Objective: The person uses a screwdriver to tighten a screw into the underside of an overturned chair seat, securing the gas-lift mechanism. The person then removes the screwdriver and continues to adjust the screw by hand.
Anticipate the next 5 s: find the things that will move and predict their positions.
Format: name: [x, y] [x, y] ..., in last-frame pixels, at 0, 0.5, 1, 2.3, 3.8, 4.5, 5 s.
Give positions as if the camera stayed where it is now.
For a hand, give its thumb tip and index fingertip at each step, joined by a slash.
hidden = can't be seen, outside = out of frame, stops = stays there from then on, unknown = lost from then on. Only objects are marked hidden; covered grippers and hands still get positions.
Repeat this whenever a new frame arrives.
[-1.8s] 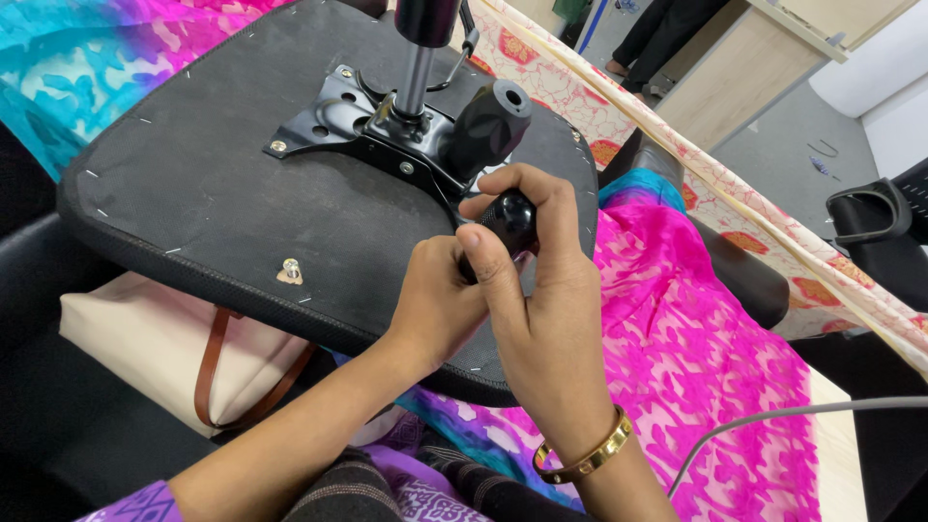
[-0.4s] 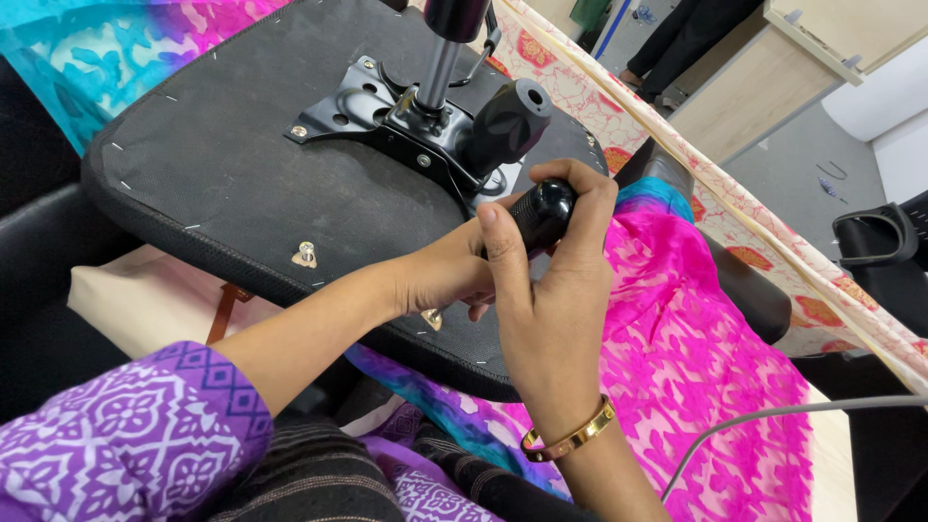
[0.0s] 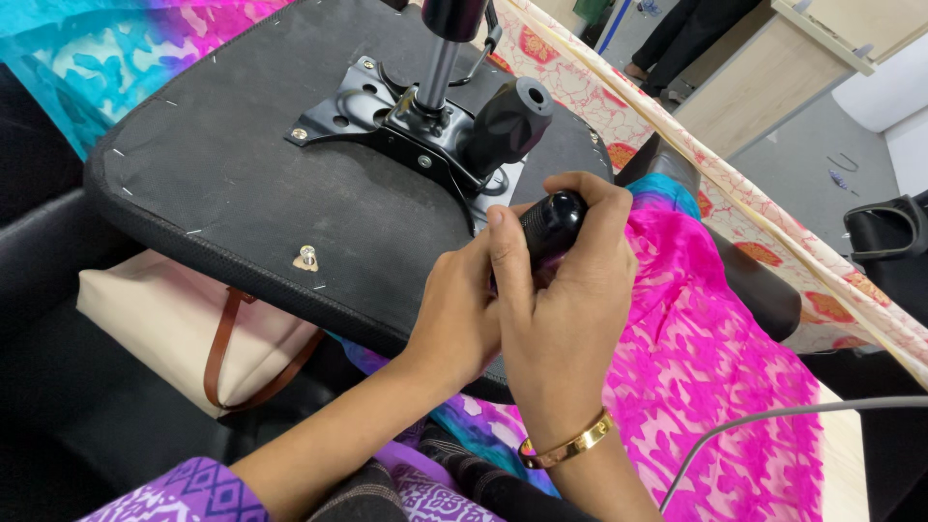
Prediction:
black-handled screwdriver: [542, 235] [532, 246] [533, 240] [529, 219] [523, 226] [497, 214] [505, 204]
left hand: [539, 265]/[538, 219] [537, 269]/[558, 238] [529, 276]/[545, 247] [553, 248]/[555, 221] [553, 247]/[558, 224] [523, 249]/[504, 241] [533, 236]/[516, 236]
right hand: [493, 208]/[554, 195] [482, 229]/[550, 198] [484, 222]/[555, 194] [486, 209]/[532, 168] [481, 225]/[526, 189] [460, 224]/[492, 181] [449, 198]/[495, 176]

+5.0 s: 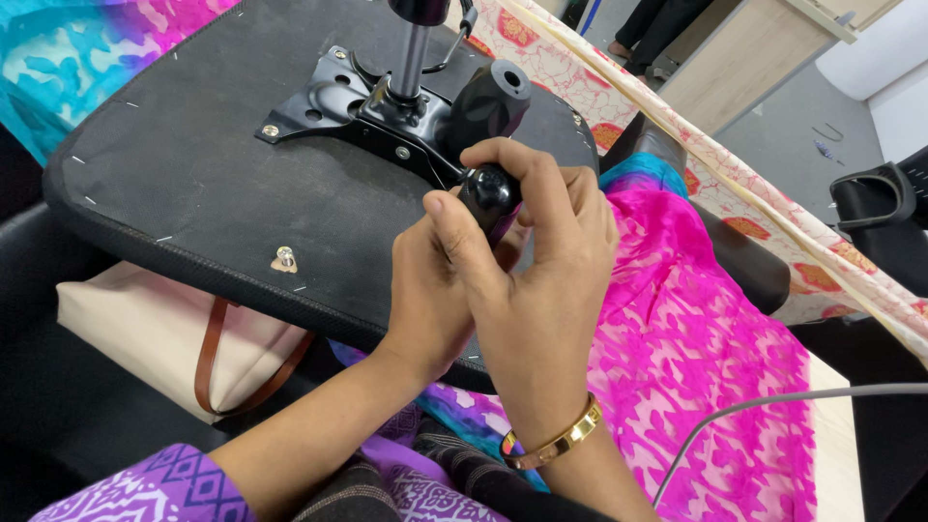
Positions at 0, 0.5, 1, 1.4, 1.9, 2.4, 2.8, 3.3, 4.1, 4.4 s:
black-handled screwdriver: [486, 203] [491, 212] [495, 222] [505, 221] [515, 230] [527, 234] [529, 235] [490, 235] [532, 229] [531, 224]
left hand: [517, 234]/[500, 234] [518, 243]/[507, 251] [517, 249]/[520, 240] [511, 270]/[522, 230] [522, 249]/[511, 254] [527, 262]/[499, 288] [522, 270]/[495, 295] [516, 274]/[487, 281] [545, 260]/[515, 273] [540, 257]/[512, 272]
right hand: [427, 201]/[473, 176] [427, 205]/[483, 172] [434, 206]/[502, 183] [452, 206]/[499, 176] [471, 219]/[507, 187] [482, 212]/[526, 191] [488, 208]/[532, 186] [518, 194]/[510, 170] [494, 182]/[517, 202] [492, 175]/[516, 199]

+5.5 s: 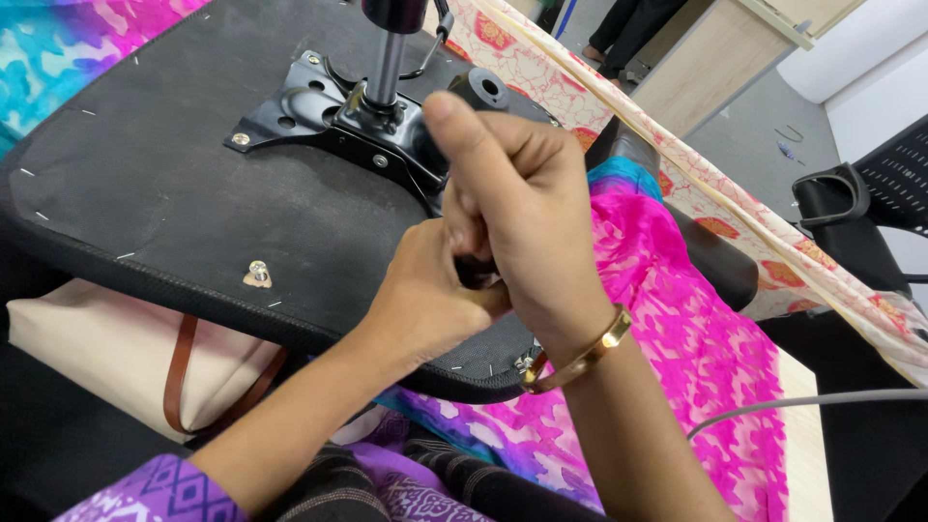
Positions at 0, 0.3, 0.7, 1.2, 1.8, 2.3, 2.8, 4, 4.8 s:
black-handled screwdriver: [474, 267] [465, 261] [443, 257] [477, 259] [479, 253] [468, 255] [473, 264] [469, 267] [463, 270]
left hand: [524, 291]/[496, 272] [522, 278]/[483, 283] [503, 283]/[473, 296] [522, 294]/[508, 278] [517, 291]/[500, 280] [510, 300]/[506, 277] [510, 305]/[496, 285] [507, 311]/[492, 298] [500, 313]/[490, 291]
right hand: [454, 117]/[483, 213] [482, 98]/[473, 186] [443, 100]/[445, 185] [463, 126]/[473, 203] [455, 111]/[471, 199] [481, 96]/[465, 180] [490, 107]/[472, 185] [493, 115]/[474, 193] [486, 110]/[466, 193]

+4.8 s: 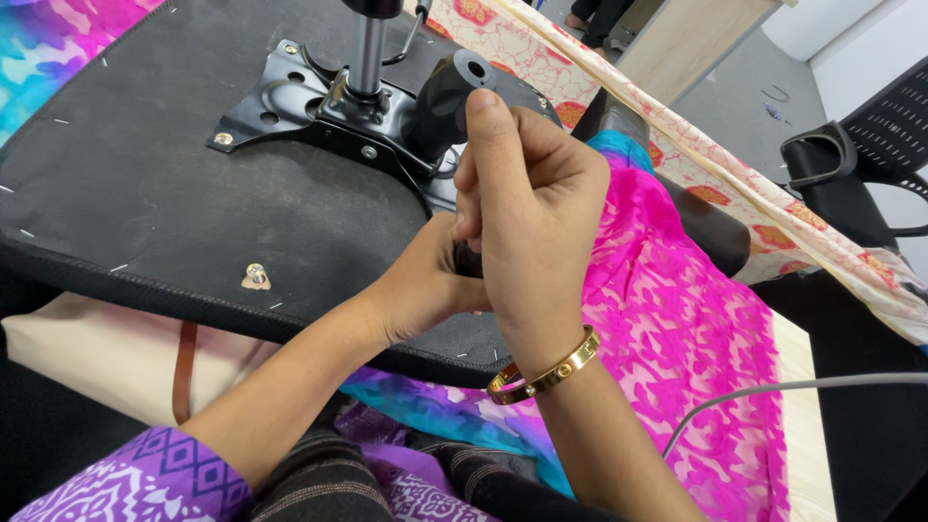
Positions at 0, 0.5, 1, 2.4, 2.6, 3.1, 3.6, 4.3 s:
black-handled screwdriver: [468, 260] [468, 259] hidden [507, 239] [493, 243] [467, 235] [457, 231] [459, 240]
left hand: [506, 300]/[495, 277] [510, 300]/[499, 279] [491, 294]/[463, 305] [506, 309]/[486, 299] [516, 286]/[500, 281] [489, 280]/[475, 296] [480, 281]/[481, 284] [479, 291]/[471, 288]
right hand: [485, 96]/[469, 182] [486, 101]/[470, 183] [473, 139]/[454, 220] [481, 127]/[515, 238] [503, 109]/[495, 208] [501, 94]/[462, 180] [494, 89]/[446, 171] [502, 95]/[450, 177]

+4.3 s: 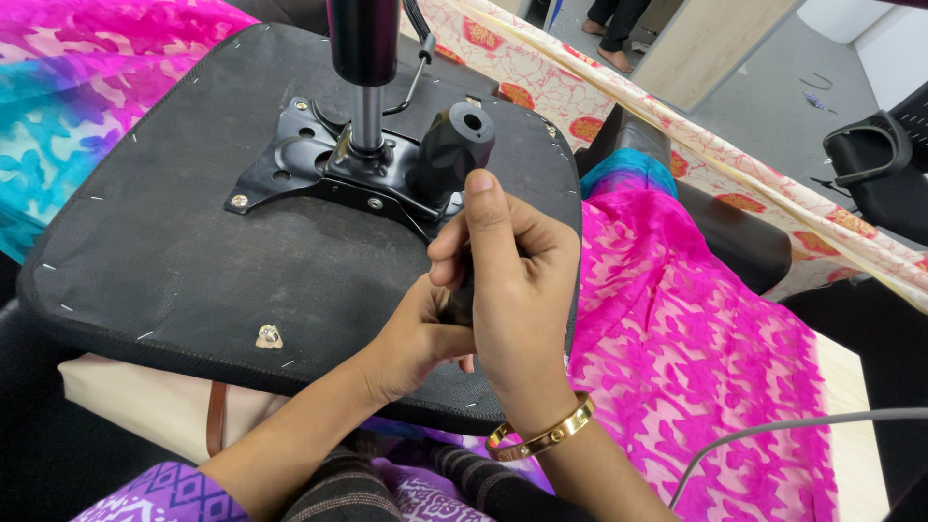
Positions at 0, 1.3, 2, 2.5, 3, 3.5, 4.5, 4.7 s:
black-handled screwdriver: [460, 302] [448, 321] [448, 321] [451, 313] [463, 304] [473, 311] [443, 332] [448, 333]
left hand: [486, 340]/[478, 338] [496, 351]/[485, 349] [487, 336]/[469, 336] [490, 338]/[466, 355] [499, 346]/[502, 333] [502, 358]/[507, 332] [493, 349]/[481, 358] [497, 357]/[485, 359]
right hand: [487, 178]/[444, 253] [487, 183]/[449, 243] [442, 175]/[400, 213] [467, 178]/[423, 213] [481, 180]/[435, 207] [497, 186]/[453, 214] [483, 210]/[436, 237] [478, 209]/[440, 239]

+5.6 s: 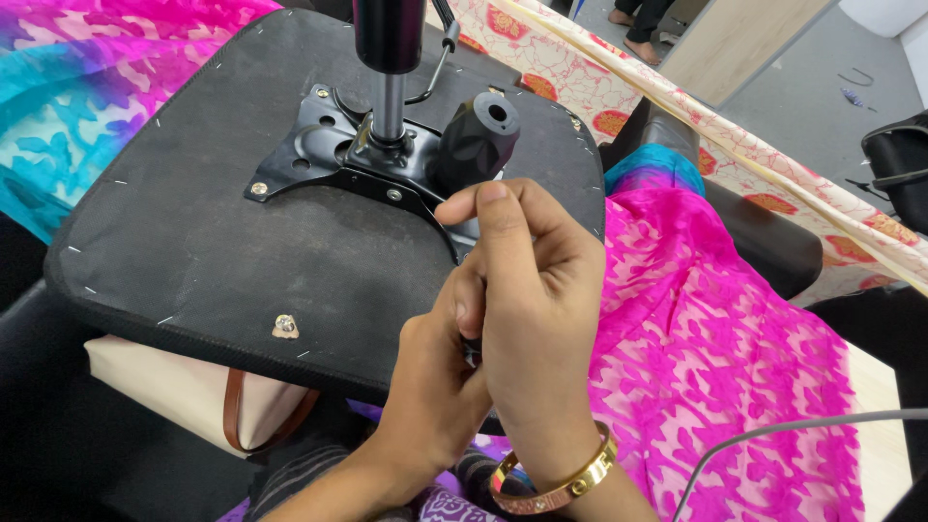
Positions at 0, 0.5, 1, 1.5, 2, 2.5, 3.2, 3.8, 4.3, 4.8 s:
black-handled screwdriver: [471, 348] [465, 327] [475, 321] [488, 301] [477, 314] [450, 319] [465, 320] [478, 321] [476, 311] [468, 305]
left hand: [520, 334]/[502, 291] [517, 310]/[509, 301] [510, 331]/[506, 308] [514, 342]/[518, 309] [516, 340]/[507, 295] [511, 322]/[509, 325] [516, 321]/[518, 307] [527, 359]/[523, 319] [537, 332]/[520, 329] [533, 335]/[516, 335]
right hand: [494, 190]/[449, 222] [497, 176]/[452, 214] [513, 176]/[467, 210] [483, 180]/[451, 206] [513, 156]/[470, 167] [489, 172]/[452, 180] [489, 177]/[451, 184] [440, 187]/[404, 212] [492, 164]/[454, 180] [489, 172]/[456, 187]

